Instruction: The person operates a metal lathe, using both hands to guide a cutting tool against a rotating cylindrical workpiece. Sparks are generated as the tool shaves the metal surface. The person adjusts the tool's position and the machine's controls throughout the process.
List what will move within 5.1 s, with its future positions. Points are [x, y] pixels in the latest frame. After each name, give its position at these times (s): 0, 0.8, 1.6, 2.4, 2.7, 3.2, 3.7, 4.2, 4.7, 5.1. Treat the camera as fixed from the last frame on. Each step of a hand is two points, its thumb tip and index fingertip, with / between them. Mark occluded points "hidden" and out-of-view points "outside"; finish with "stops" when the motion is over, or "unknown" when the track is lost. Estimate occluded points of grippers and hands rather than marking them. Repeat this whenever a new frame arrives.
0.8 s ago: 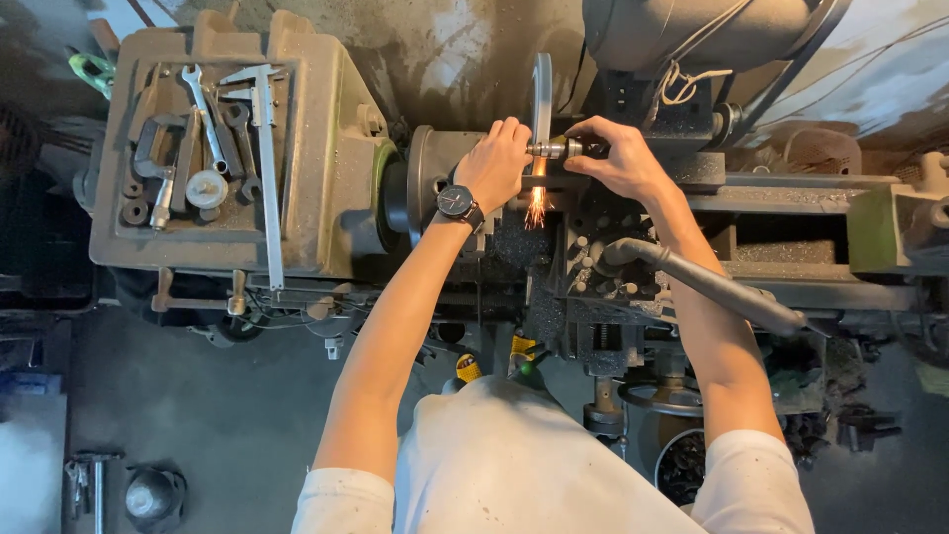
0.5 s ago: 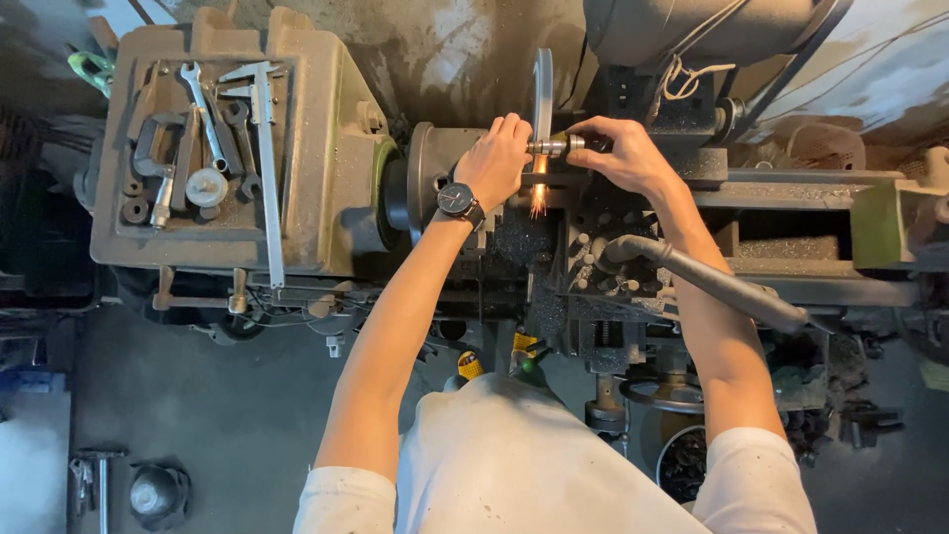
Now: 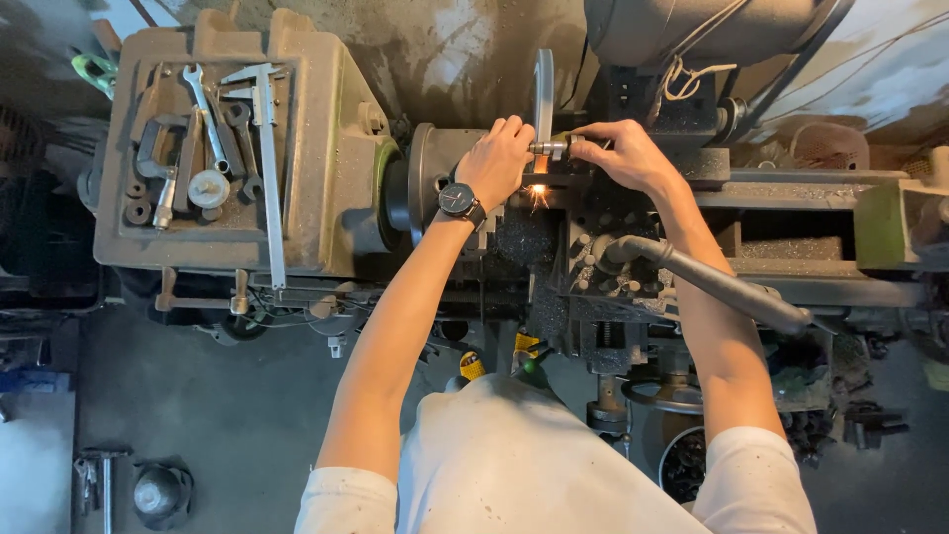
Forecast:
left hand: [531, 156]/[525, 147] [532, 152]/[526, 147] [532, 154]/[525, 145] [529, 156]/[526, 140] [530, 158]/[526, 145] [531, 154]/[527, 147] [533, 151]/[529, 147] [530, 154]/[528, 141] [532, 151]/[527, 148] [505, 217]/[505, 195]
right hand: [564, 148]/[568, 133] [569, 146]/[570, 128] [570, 136]/[573, 128] [567, 155]/[573, 131] [564, 148]/[570, 135] [568, 144]/[570, 134] [565, 152]/[571, 118] [569, 141]/[570, 132] [568, 162]/[574, 126] [574, 166]/[578, 136]

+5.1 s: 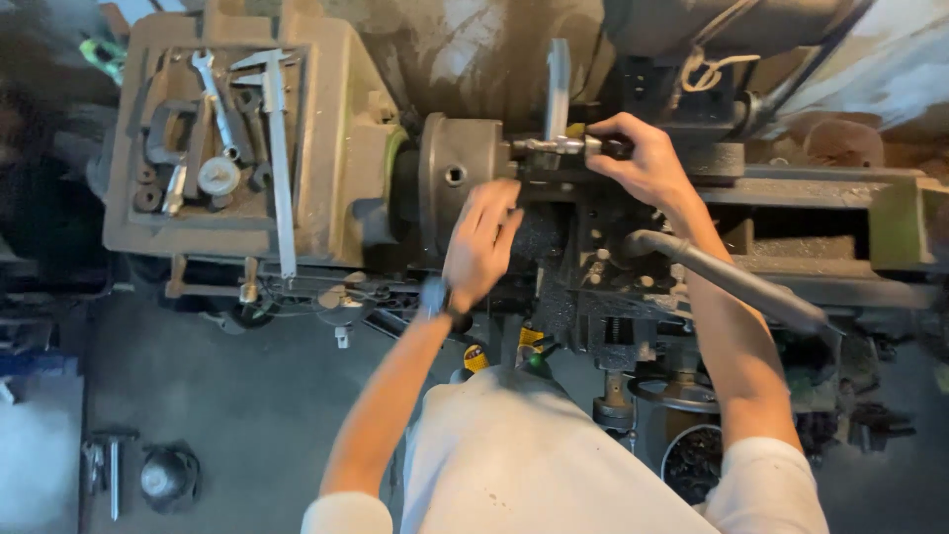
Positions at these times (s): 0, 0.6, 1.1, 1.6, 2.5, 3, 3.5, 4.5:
short steel shaft workpiece: [572, 145] [569, 149] [565, 149] [565, 149] [619, 155] [611, 162] [609, 195] [587, 191]
left hand: [518, 210]/[519, 188] [355, 315]/[349, 339] [347, 334]/[344, 362] [258, 400]/[265, 421] [595, 160]/[602, 151] [587, 178]/[594, 153] [590, 211]/[597, 182] [550, 189]/[537, 144]
right hand: [589, 159]/[594, 129] [591, 164]/[594, 136] [588, 166]/[597, 139] [588, 166]/[594, 139] [606, 177]/[615, 125] [614, 163]/[638, 170] [635, 189]/[638, 199] [637, 199]/[633, 192]

